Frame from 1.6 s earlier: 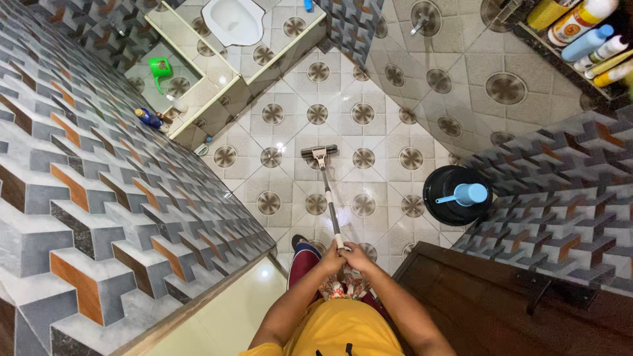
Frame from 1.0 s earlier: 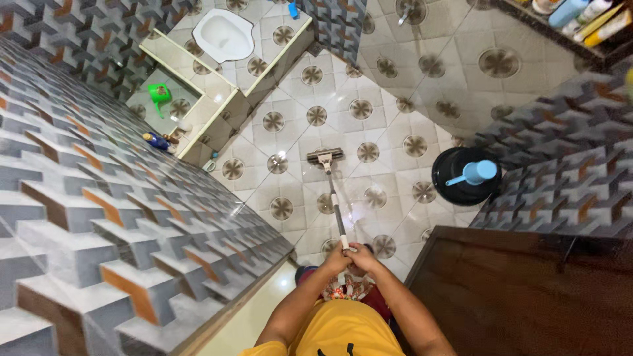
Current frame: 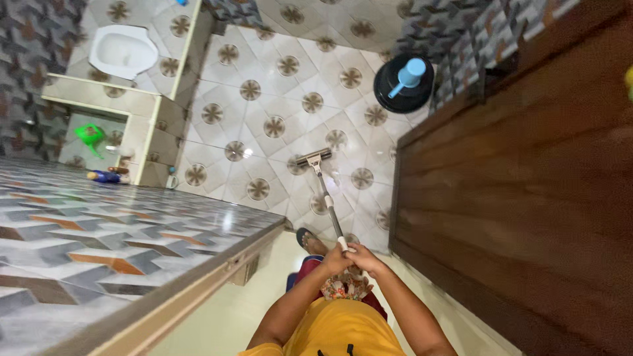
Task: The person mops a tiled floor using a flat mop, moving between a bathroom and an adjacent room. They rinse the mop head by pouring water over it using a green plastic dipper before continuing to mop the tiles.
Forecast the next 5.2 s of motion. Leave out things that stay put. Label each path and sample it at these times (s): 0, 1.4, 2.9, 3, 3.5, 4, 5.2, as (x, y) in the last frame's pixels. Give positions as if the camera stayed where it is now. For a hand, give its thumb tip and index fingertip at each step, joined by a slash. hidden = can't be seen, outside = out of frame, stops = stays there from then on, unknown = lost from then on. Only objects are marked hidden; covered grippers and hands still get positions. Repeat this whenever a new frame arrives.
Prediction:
flat mop with grey and white handle: (327, 199) (346, 235) (334, 257) (337, 259) (332, 225) (311, 169) (283, 84)
left hand: (357, 258)/(350, 244) (367, 315)/(364, 294) (354, 305)/(357, 296) (361, 306)/(361, 303) (360, 273)/(358, 267) (341, 205)/(340, 200) (318, 110)/(312, 110)
right hand: (341, 252)/(338, 243) (354, 285)/(355, 280) (345, 318)/(345, 314) (353, 322)/(352, 314) (345, 285)/(347, 274) (327, 221)/(329, 212) (312, 117)/(308, 117)

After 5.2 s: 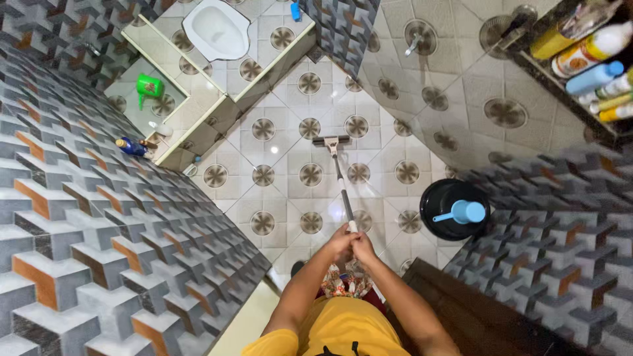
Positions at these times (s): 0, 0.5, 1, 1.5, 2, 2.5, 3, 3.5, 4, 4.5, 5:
flat mop with grey and white handle: (341, 184) (370, 192) (367, 155) (356, 101) (346, 60) (363, 70) (364, 72) (363, 75) (356, 109) (336, 109) (307, 95)
left hand: (359, 233)/(353, 223) (397, 244)/(396, 235) (391, 202)/(390, 196) (384, 141)/(382, 135) (377, 93)/(369, 88) (404, 96)/(387, 100) (410, 99)/(390, 99) (395, 90)/(393, 98) (400, 119)/(397, 122) (379, 118)/(368, 126) (342, 110)/(339, 116)
right hand: (349, 236)/(346, 231) (384, 253)/(383, 238) (379, 214)/(379, 198) (374, 154)/(374, 140) (369, 108)/(365, 96) (401, 109)/(394, 101) (404, 111)/(391, 99) (404, 112)/(392, 97) (409, 140)/(398, 135) (389, 140)/(379, 132) (348, 134)/(340, 118)

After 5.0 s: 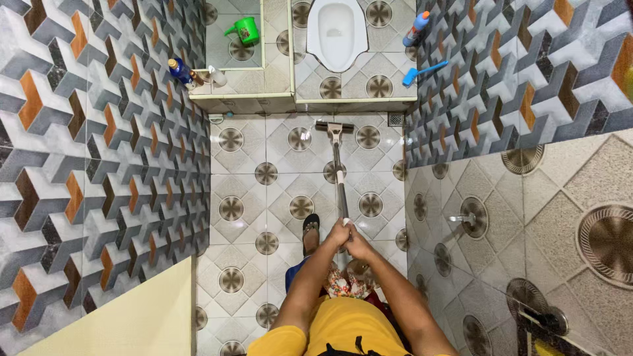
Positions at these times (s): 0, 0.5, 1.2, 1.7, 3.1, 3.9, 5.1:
flat mop with grey and white handle: (340, 176) (337, 196) (311, 205) (285, 168) (282, 217) (226, 186) (259, 248)
left hand: (354, 218)/(349, 216) (357, 237)/(349, 230) (347, 240)/(342, 231) (313, 202)/(303, 197) (321, 245)/(315, 236) (259, 217)/(249, 210) (296, 268)/(284, 263)
right hand: (340, 241)/(348, 218) (342, 262)/(349, 234) (340, 268)/(336, 244) (307, 230)/(308, 207) (323, 275)/(317, 249) (255, 243)/(256, 224) (298, 297)/(296, 270)

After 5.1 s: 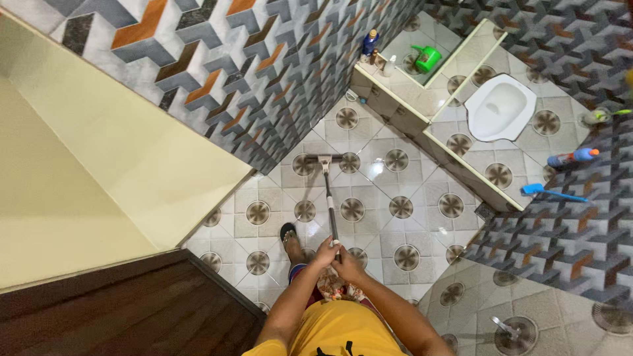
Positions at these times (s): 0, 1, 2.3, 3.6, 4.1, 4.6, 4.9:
flat mop with grey and white handle: (329, 201) (293, 168) (287, 159) (276, 209) (348, 207) (366, 204) (339, 211)
left hand: (345, 238)/(334, 229) (283, 213)/(282, 194) (280, 182)/(294, 172) (226, 219)/(234, 220) (299, 215)/(308, 210) (321, 208)/(325, 209) (293, 226)/(291, 228)
right hand: (328, 260)/(340, 241) (283, 206)/(285, 192) (281, 167)/(283, 162) (222, 211)/(231, 208) (269, 219)/(278, 218) (299, 214)/(309, 216) (270, 217)/(290, 223)

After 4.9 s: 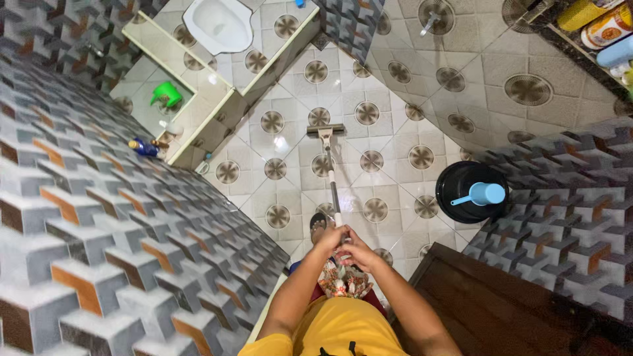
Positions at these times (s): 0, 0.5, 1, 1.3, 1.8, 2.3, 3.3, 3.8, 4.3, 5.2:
flat mop with grey and white handle: (331, 176) (343, 223) (334, 246) (325, 216) (309, 160) (304, 148) (378, 226) (377, 177) (377, 122) (387, 165)
left hand: (349, 224)/(350, 225) (368, 270)/(368, 267) (362, 297)/(363, 292) (352, 268)/(352, 263) (333, 202)/(333, 199) (328, 195)/(323, 185) (392, 287)/(387, 269) (390, 227)/(379, 215) (375, 179)/(372, 179) (394, 222)/(386, 216)
right hand: (340, 248)/(345, 227) (356, 284)/(351, 270) (351, 310)/(347, 291) (339, 280)/(339, 263) (321, 217)/(323, 206) (314, 202)/(322, 189) (376, 294)/(377, 286) (374, 237)/(375, 233) (372, 174)/(375, 176) (390, 217)/(384, 222)

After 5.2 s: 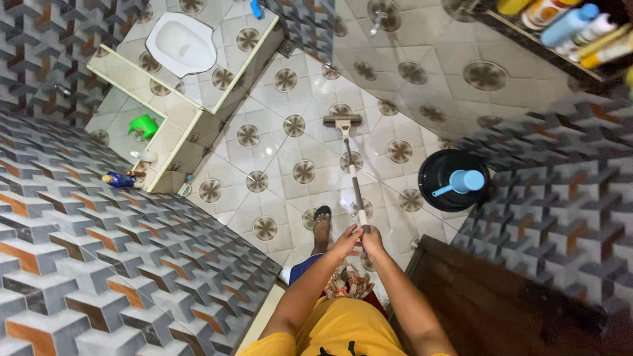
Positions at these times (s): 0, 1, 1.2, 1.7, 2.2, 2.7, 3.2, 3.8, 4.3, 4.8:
flat mop with grey and white handle: (352, 170) (393, 216) (396, 194) (405, 155) (396, 195) (397, 235) (410, 209) (386, 249) (355, 311) (351, 315)
left hand: (364, 227)/(358, 221) (391, 276)/(388, 258) (391, 249)/(383, 234) (400, 202)/(390, 191) (393, 255)/(383, 238) (397, 297)/(390, 279) (409, 265)/(397, 249) (382, 308)/(381, 302) outside outside
right hand: (360, 223)/(356, 228) (376, 276)/(374, 273) (375, 248)/(375, 250) (385, 205)/(390, 203) (380, 254)/(377, 254) (385, 298)/(383, 291) (393, 268)/(410, 256) (366, 308)/(381, 295) outside/(345, 354) outside

